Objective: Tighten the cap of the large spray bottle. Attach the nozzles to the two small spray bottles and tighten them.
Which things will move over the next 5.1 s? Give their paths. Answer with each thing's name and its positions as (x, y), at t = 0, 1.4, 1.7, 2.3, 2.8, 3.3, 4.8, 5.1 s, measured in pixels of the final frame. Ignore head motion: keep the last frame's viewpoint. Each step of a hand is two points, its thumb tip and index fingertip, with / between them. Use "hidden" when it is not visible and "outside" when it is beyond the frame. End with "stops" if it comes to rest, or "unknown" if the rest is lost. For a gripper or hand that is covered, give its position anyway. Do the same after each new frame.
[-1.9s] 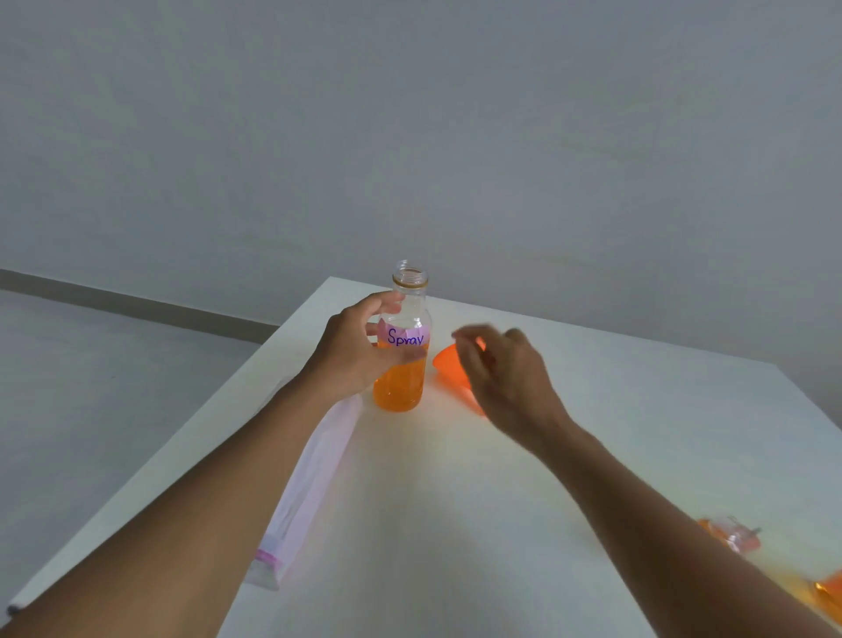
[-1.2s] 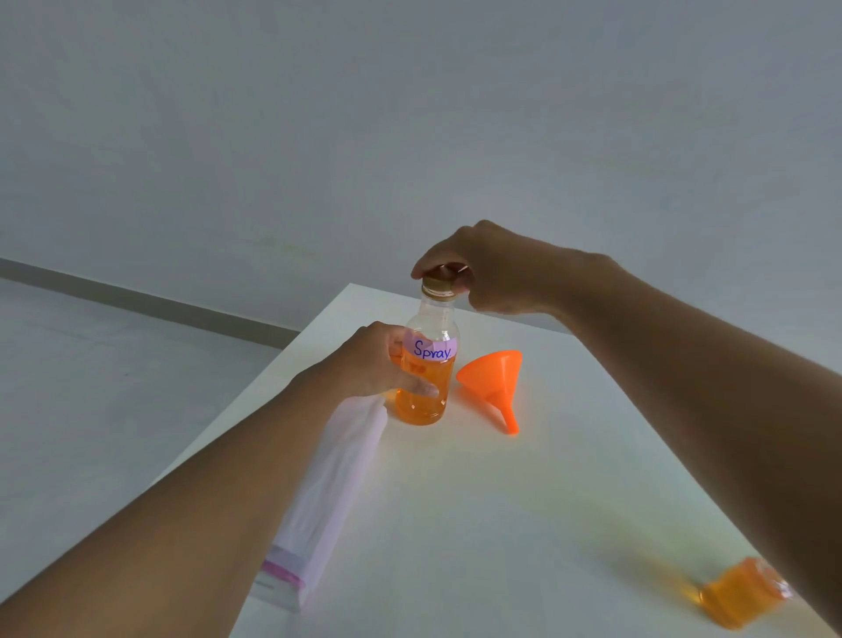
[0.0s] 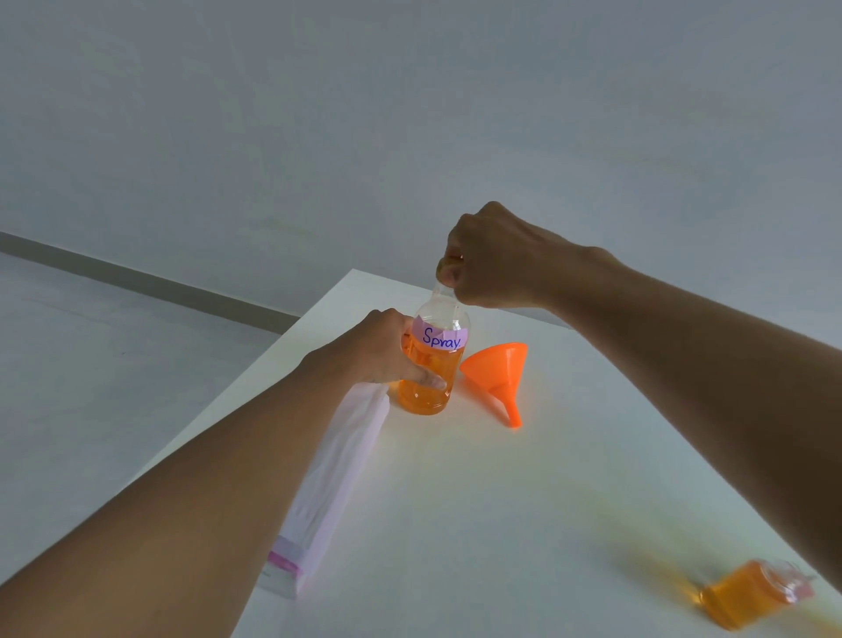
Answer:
smaller plain spray bottle: (747, 593) (747, 593) (743, 589) (716, 570) (718, 575) (752, 612) (753, 619) (765, 630)
pink spray nozzle with tube: hidden (811, 596) (825, 590) outside outside outside outside outside
clear nozzle cover: hidden (805, 610) outside outside outside outside hidden hidden
left hand: (449, 385)/(428, 333) outside/(756, 555) (800, 622)/(759, 568) (767, 601)/(737, 547) (774, 610)/(742, 548) outside/(793, 589) outside/(783, 594) outside/(793, 599)
right hand: (456, 270)/(473, 273) (815, 616)/(833, 593) (817, 591)/(830, 593) outside outside outside outside outside

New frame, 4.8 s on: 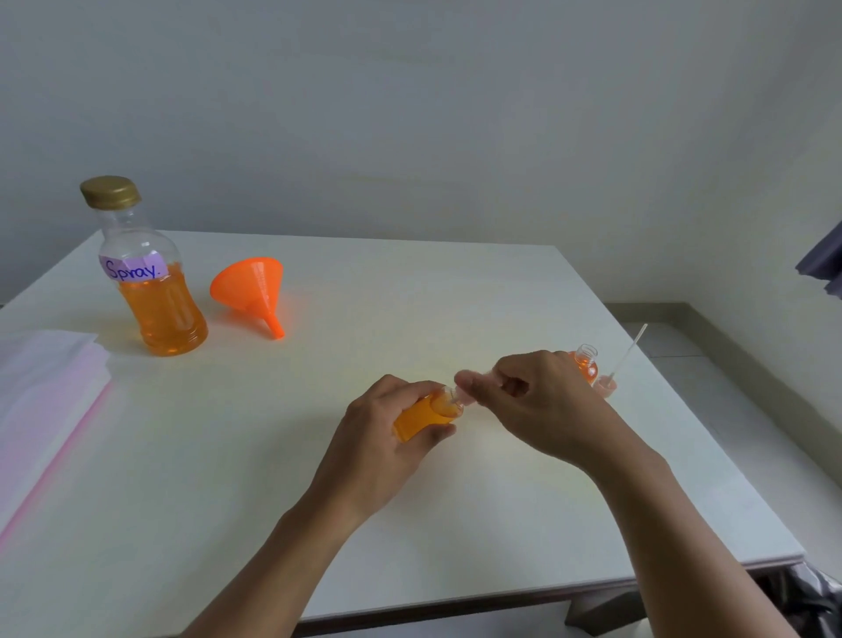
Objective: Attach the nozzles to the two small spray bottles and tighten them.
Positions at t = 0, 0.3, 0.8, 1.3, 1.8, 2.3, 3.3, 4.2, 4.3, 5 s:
smaller plain spray bottle: (425, 414) (429, 418) (426, 417) (420, 421) (413, 399) (428, 395) stops
taller printed small spray bottle: (581, 368) (581, 368) (581, 368) (581, 368) (581, 368) (581, 368) (542, 432) (426, 438) (427, 437) (477, 464)
pink spray nozzle with tube: (471, 389) (470, 395) (472, 403) (460, 405) (422, 359) (430, 364) stops
pale pink spray nozzle with long tube: (604, 387) (604, 387) (604, 387) (604, 387) (604, 387) (604, 387) (677, 359) (598, 371) (596, 373) (537, 429)
clear nozzle cover: (595, 398) (595, 398) (595, 398) (595, 398) (595, 398) (595, 398) hidden (622, 366) (620, 368) (556, 417)
clear nozzle cover: hidden hidden hidden (479, 400) (427, 344) (432, 350) stops
left hand: (452, 424)/(444, 388) (458, 431)/(448, 390) (453, 431)/(446, 387) (440, 430)/(435, 392) (431, 399)/(419, 373) (417, 444)/(395, 428) (548, 448)/(536, 405) (445, 460)/(430, 402) (446, 460)/(431, 402) (498, 482)/(482, 423)
right hand: (461, 382)/(481, 398) (455, 377)/(469, 401) (461, 379)/(473, 415) (456, 399)/(448, 404) (524, 429)/(520, 412) (591, 446)/(587, 444) (677, 356)/(646, 351) (574, 389)/(581, 355) (571, 393)/(578, 359) (519, 424)/(515, 410)

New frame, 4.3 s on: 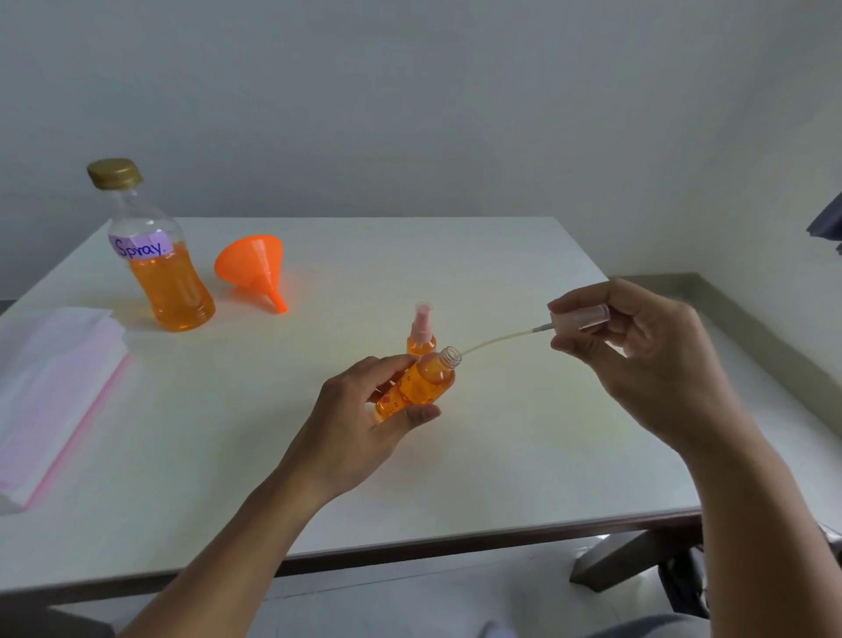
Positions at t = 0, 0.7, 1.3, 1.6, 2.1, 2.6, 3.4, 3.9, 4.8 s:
taller printed small spray bottle: (416, 387) (462, 410) (464, 407) (463, 404) (466, 405) (453, 386) (463, 399) (478, 404) (509, 413)
pale pink spray nozzle with long tube: (572, 320) (519, 376) (517, 373) (515, 373) (518, 374) (498, 342) (467, 334) (477, 340) (498, 353)
clear nozzle cover: (596, 314) (537, 365) (534, 363) (532, 364) (535, 364) (511, 331) (600, 308) (585, 324) (585, 329)
left hand: (436, 410)/(424, 360) (486, 429)/(473, 379) (489, 426)/(474, 376) (485, 422)/(472, 374) (491, 424)/(481, 376) (483, 410)/(454, 350) (497, 407)/(466, 345) unknown
right hand: (552, 343)/(557, 308) (500, 370)/(502, 363) (502, 375)/(507, 371) (507, 370)/(503, 361) (498, 383)/(498, 370) (497, 348)/(488, 334) (584, 317)/(570, 308) (572, 330)/(567, 322) (575, 335)/(571, 312)

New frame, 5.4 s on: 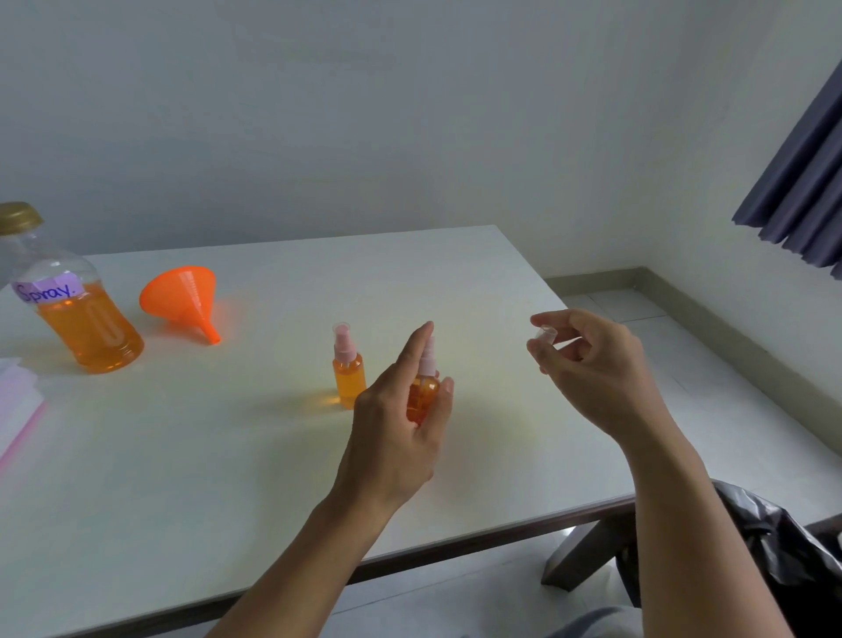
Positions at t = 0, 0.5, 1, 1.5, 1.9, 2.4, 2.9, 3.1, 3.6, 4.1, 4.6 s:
smaller plain spray bottle: (349, 380) (349, 380) (349, 380) (349, 380) (349, 380) (349, 380) (349, 380) (349, 380) (349, 380) (328, 384) (338, 385)
taller printed small spray bottle: (422, 400) (431, 378) (437, 376) (410, 400) (369, 398) (281, 389) (67, 395) stops
pink spray nozzle with tube: (343, 346) (343, 346) (343, 346) (343, 346) (343, 346) (343, 346) (343, 346) (343, 346) (343, 346) (335, 347) (356, 362)
pale pink spray nozzle with long tube: (428, 358) (440, 340) (445, 345) (428, 360) (393, 363) (293, 342) (39, 342) (35, 345) (30, 347) stops
clear nozzle cover: (546, 337) (548, 336) (545, 333) (457, 326) (408, 347) (297, 326) (28, 327) (26, 331) (20, 334) stops
clear nozzle cover: (342, 333) (342, 333) (342, 333) (342, 333) (342, 333) (342, 333) (342, 333) (342, 333) (342, 333) (337, 335) (367, 345)
left hand: (456, 380)/(434, 321) (452, 350)/(447, 306) (454, 354)/(452, 323) (442, 410)/(424, 361) (395, 406)/(386, 365) (305, 385)/(293, 343) (74, 366)/(49, 349) (67, 369)/(36, 353) (99, 369)/(27, 328) (342, 382)/(331, 354) (349, 384)/(359, 371)
right hand: (542, 333)/(533, 319) (540, 335)/(533, 321) (538, 331)/(530, 320) (454, 336)/(450, 308) (418, 353)/(397, 330) (372, 351)/(370, 307) (378, 387)/(362, 370) (376, 397)/(358, 385) (359, 362)/(361, 354) (333, 349)/(331, 349) (366, 351)/(348, 361)

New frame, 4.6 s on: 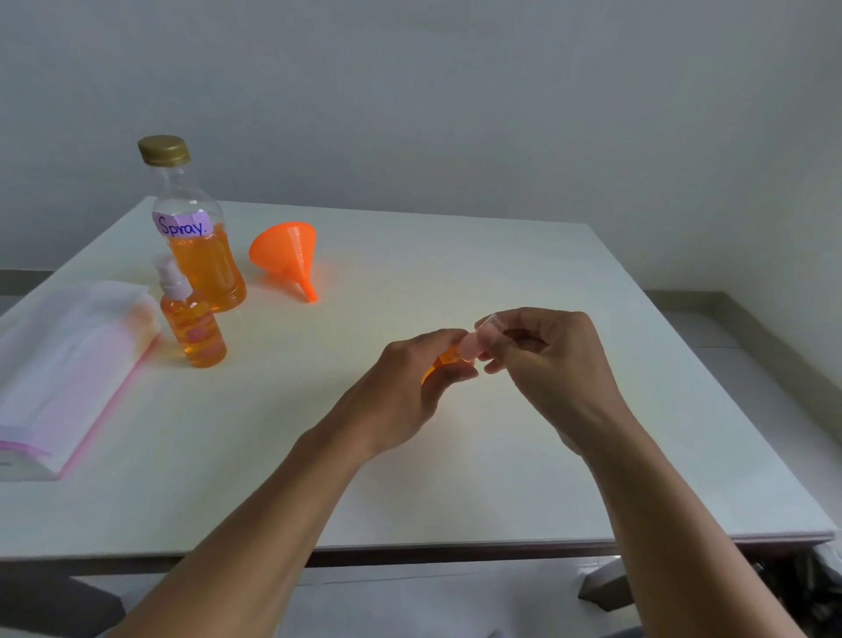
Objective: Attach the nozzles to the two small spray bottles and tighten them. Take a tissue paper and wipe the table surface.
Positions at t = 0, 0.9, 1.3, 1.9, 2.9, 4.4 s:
smaller plain spray bottle: (445, 363) (442, 358) (449, 372) (437, 358) (463, 369) (280, 380)
pink spray nozzle with tube: (474, 343) (462, 322) (465, 322) (450, 322) (486, 335) (277, 334)
clear nozzle cover: (489, 328) (545, 321) (545, 323) (569, 315) (544, 310) (277, 316)
left hand: (465, 364)/(475, 352) (479, 342)/(461, 318) (480, 338)/(466, 322) (468, 330)/(472, 298) (504, 355)/(478, 345) (307, 354)/(286, 341)
right hand: (489, 334)/(474, 341) (539, 325)/(536, 322) (539, 327)/(536, 322) (563, 316)/(561, 313) (540, 319)/(545, 293) (459, 370)/(439, 344)

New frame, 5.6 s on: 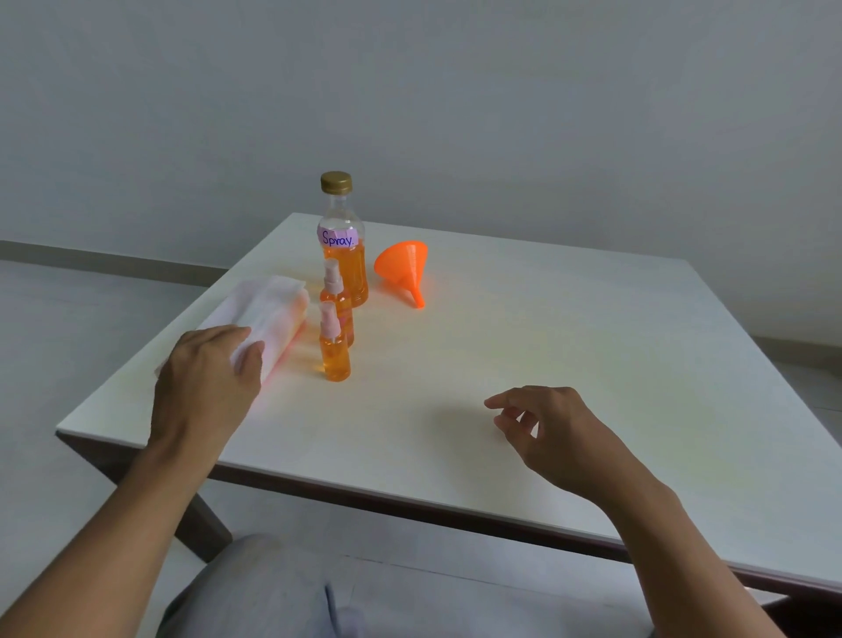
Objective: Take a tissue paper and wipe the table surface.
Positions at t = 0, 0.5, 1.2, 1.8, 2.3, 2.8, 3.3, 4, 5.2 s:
white tissue sheet: (257, 322) (258, 325) (272, 338) (452, 454) (494, 458) (513, 422) (516, 447) (742, 344) (582, 397)
left hand: (255, 350)/(239, 341) (257, 352)/(237, 347) (284, 375)/(281, 365) (472, 403)/(467, 412) (502, 400)/(509, 410) (482, 374)/(490, 385) (534, 411)/(541, 417) (510, 375)/(512, 370) (446, 385)/(441, 364)
right hand: (501, 414)/(484, 402) (499, 416)/(482, 404) (491, 418)/(474, 404) (499, 454)/(471, 419) (555, 417)/(546, 413) (583, 393)/(576, 419) (549, 437)/(531, 397) (782, 340)/(756, 332) (532, 359)/(521, 343)

